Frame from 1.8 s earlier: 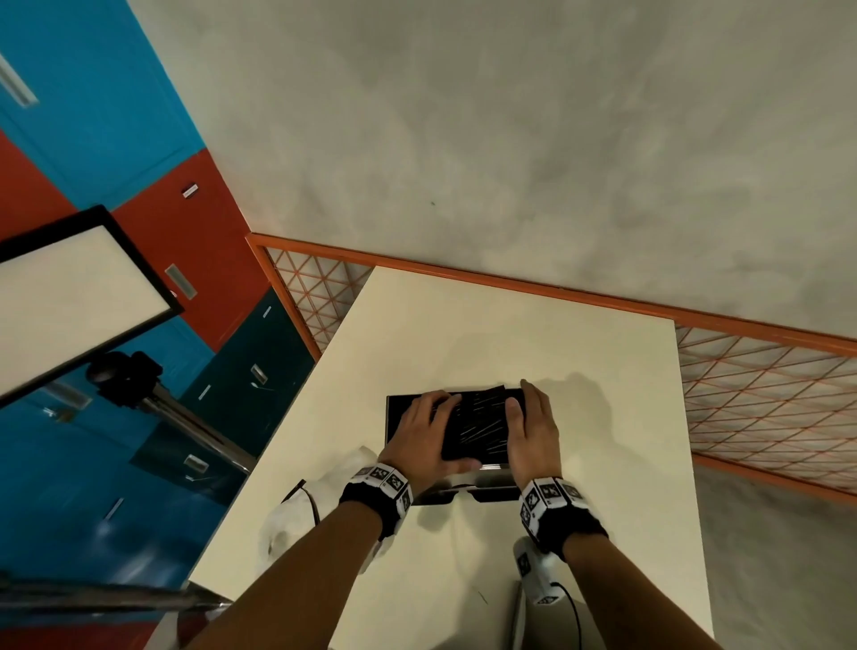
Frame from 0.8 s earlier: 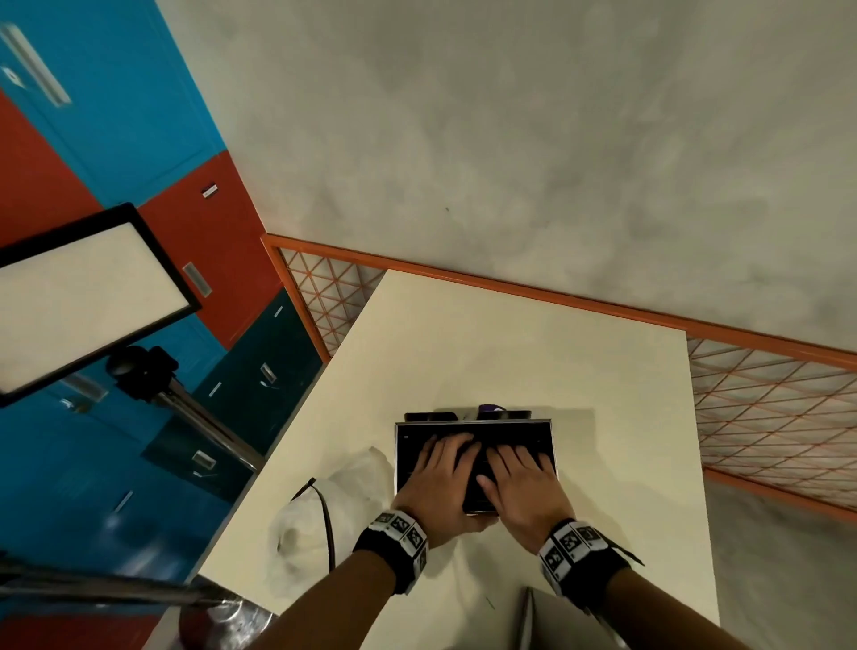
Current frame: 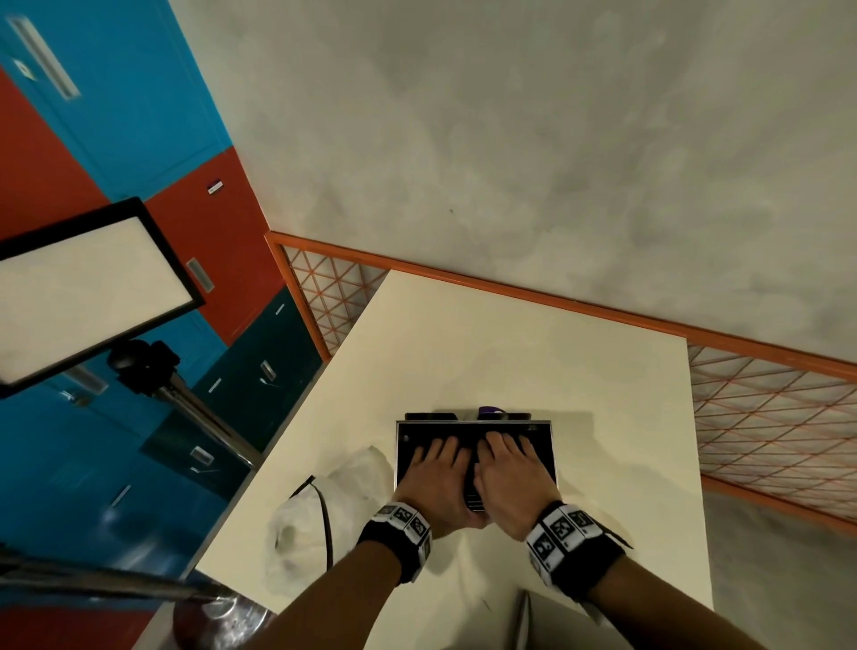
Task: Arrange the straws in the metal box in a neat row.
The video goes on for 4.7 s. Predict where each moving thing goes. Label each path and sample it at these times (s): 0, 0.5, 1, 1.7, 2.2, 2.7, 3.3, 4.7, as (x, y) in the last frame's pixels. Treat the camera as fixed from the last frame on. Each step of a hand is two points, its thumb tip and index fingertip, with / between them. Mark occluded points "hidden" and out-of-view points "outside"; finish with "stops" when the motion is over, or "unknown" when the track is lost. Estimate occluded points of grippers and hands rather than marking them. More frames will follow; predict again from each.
right hand: (479, 480)/(485, 459) (478, 456)/(480, 451) (474, 443)/(480, 442) (464, 443)/(460, 425) (467, 442)/(466, 427) (472, 437)/(474, 435) (468, 445)/(462, 427) (460, 458)/(462, 437)

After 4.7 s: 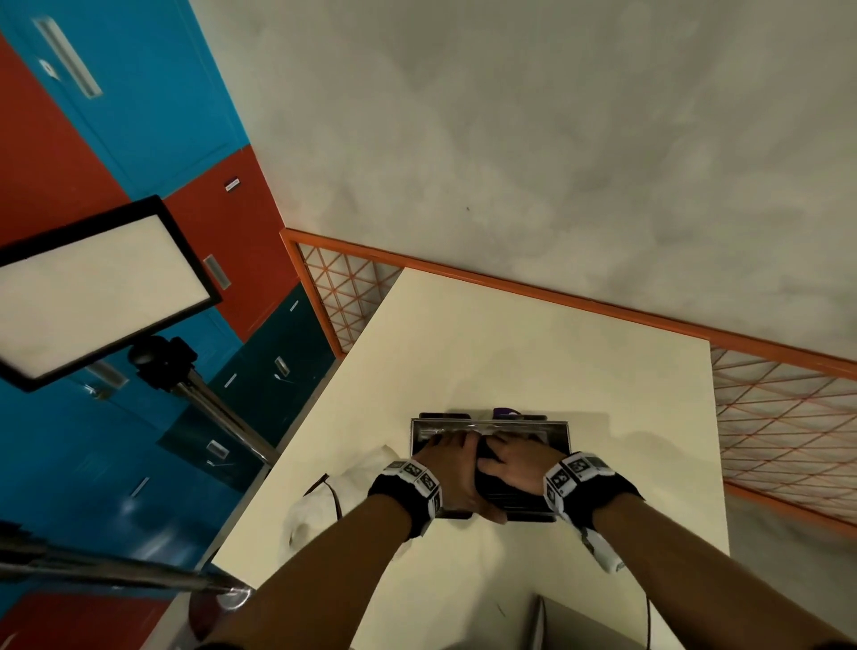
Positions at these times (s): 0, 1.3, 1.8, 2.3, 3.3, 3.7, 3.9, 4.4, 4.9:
left hand: (507, 519)/(481, 444) (493, 523)/(483, 450) (493, 526)/(480, 464) (493, 527)/(480, 469) (495, 514)/(479, 460) (493, 522)/(480, 465) stops
right hand: (475, 461)/(477, 439) (495, 529)/(488, 458) (495, 532)/(491, 466) (500, 546)/(500, 486) (504, 510)/(495, 461) (506, 525)/(493, 463) (506, 525)/(492, 458) (491, 522)/(485, 462) (483, 530)/(487, 466)

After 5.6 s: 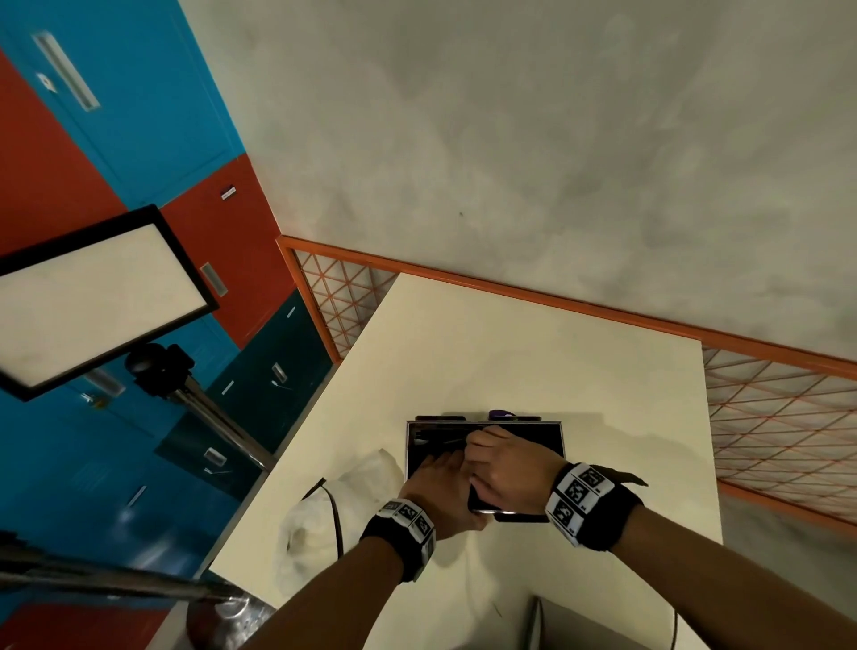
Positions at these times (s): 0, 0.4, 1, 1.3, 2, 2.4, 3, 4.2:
left hand: (492, 513)/(480, 458) (490, 512)/(479, 471) (492, 523)/(474, 471) (491, 522)/(475, 469) (487, 533)/(474, 472) (491, 531)/(473, 479) (487, 528)/(475, 469) (484, 531)/(475, 490)
right hand: (466, 477)/(475, 477) (463, 476)/(480, 483) (491, 532)/(492, 469) (497, 524)/(492, 468) (492, 537)/(485, 465) (478, 534)/(476, 446) (486, 528)/(488, 467) (512, 523)/(497, 476)

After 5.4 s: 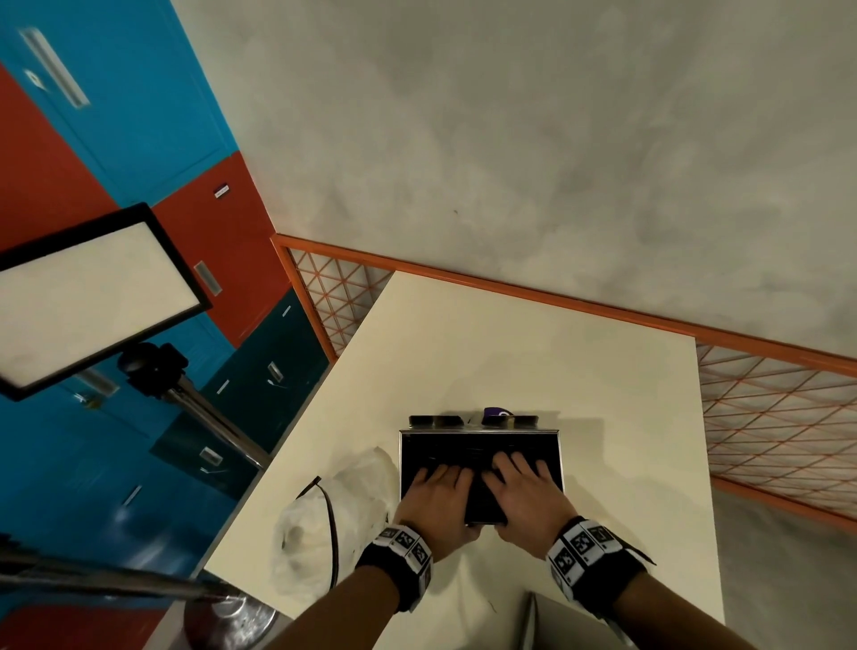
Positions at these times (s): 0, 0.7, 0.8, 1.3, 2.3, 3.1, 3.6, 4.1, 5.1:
bunch of black straws: (481, 480) (482, 482) (480, 481) (482, 482) (479, 470) (480, 465) stops
left hand: (478, 523)/(468, 482) (480, 527)/(470, 480) (480, 525)/(470, 477) (479, 528)/(472, 481) (480, 514)/(476, 475) (480, 514)/(473, 469) (474, 511)/(465, 495) (471, 506)/(471, 469) (460, 504)/(461, 472)
right hand: (506, 537)/(496, 493) (497, 524)/(484, 474) (498, 522)/(484, 474) (497, 525)/(482, 475) (501, 511)/(485, 470) (495, 528)/(483, 494) (496, 505)/(480, 469) (491, 524)/(477, 491) (501, 527)/(483, 486)

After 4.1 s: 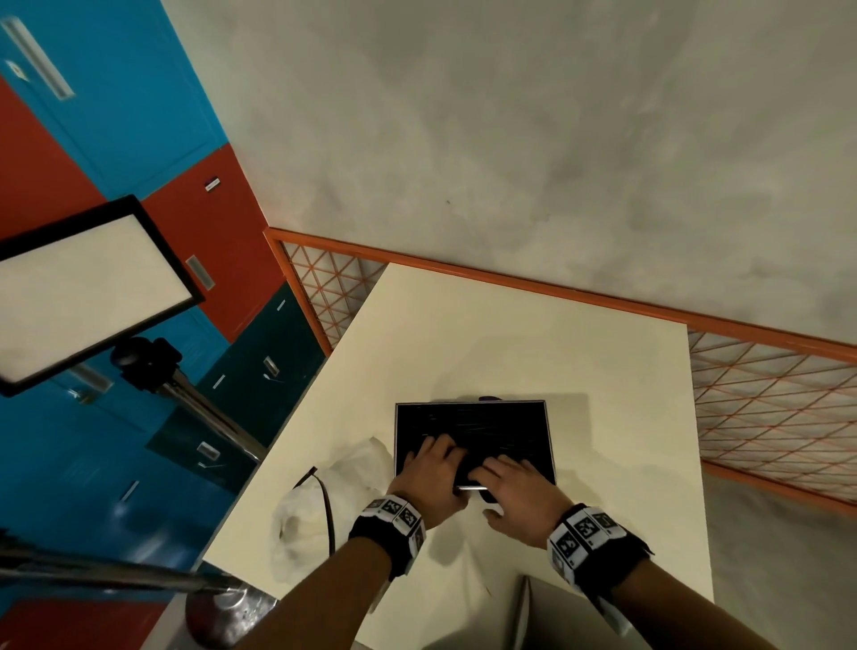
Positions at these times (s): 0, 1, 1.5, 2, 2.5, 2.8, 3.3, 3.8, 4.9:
bunch of black straws: (474, 445) (473, 448) (473, 446) (473, 450) (475, 464) (476, 464) (475, 464) (475, 465) (479, 429)
left hand: (465, 492)/(465, 456) (455, 490)/(455, 459) (457, 488)/(457, 462) (460, 506)/(459, 478) (461, 516)/(459, 486) (465, 520)/(463, 487) (463, 514)/(463, 497) (462, 514)/(466, 494) (482, 470)/(477, 447)
right hand: (484, 509)/(470, 477) (495, 512)/(477, 472) (489, 512)/(482, 464) (486, 510)/(480, 482) (487, 522)/(478, 480) (490, 516)/(482, 481) (488, 520)/(484, 483) (495, 510)/(478, 481) (504, 397)/(501, 419)

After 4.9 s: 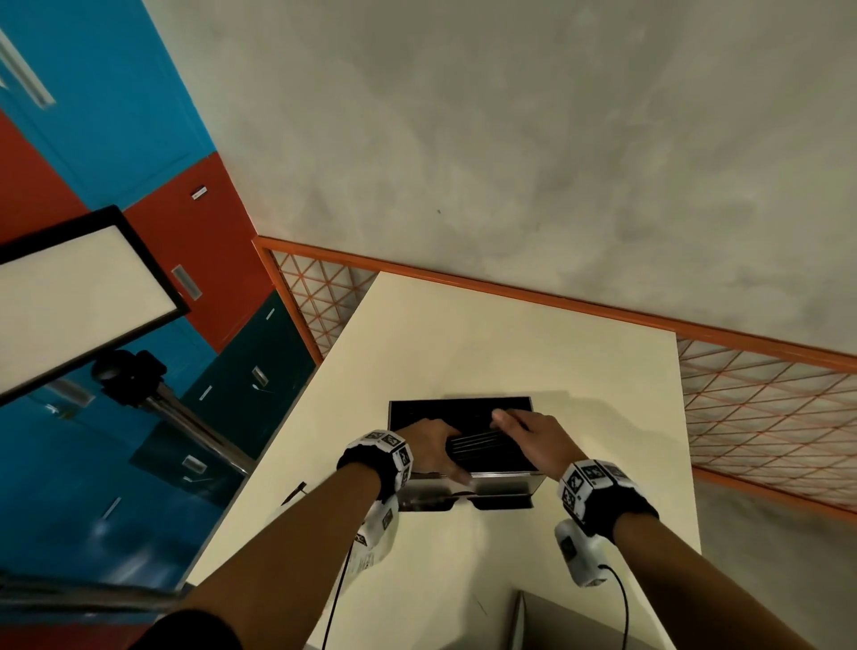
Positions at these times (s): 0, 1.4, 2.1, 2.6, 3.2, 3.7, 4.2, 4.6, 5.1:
rectangular metal box: (463, 452) (463, 452) (463, 452) (463, 452) (466, 426) (447, 424) (465, 450) stops
bunch of black straws: (471, 442) (464, 437) (463, 437) (463, 436) (465, 421) (447, 417) (465, 450) stops
left hand: (475, 485)/(469, 460) (476, 483)/(443, 484) (455, 443)/(451, 425) (425, 438)/(426, 421) (392, 439)/(386, 433) (378, 453)/(379, 449) (391, 475)/(387, 456) stops
right hand: (497, 410)/(494, 432) (473, 497)/(474, 481) (474, 441)/(469, 423) (500, 431)/(502, 420) (545, 428)/(546, 425) (534, 403)/(528, 392) (535, 437)/(540, 431) (468, 466)/(475, 468) (487, 420)/(515, 413)

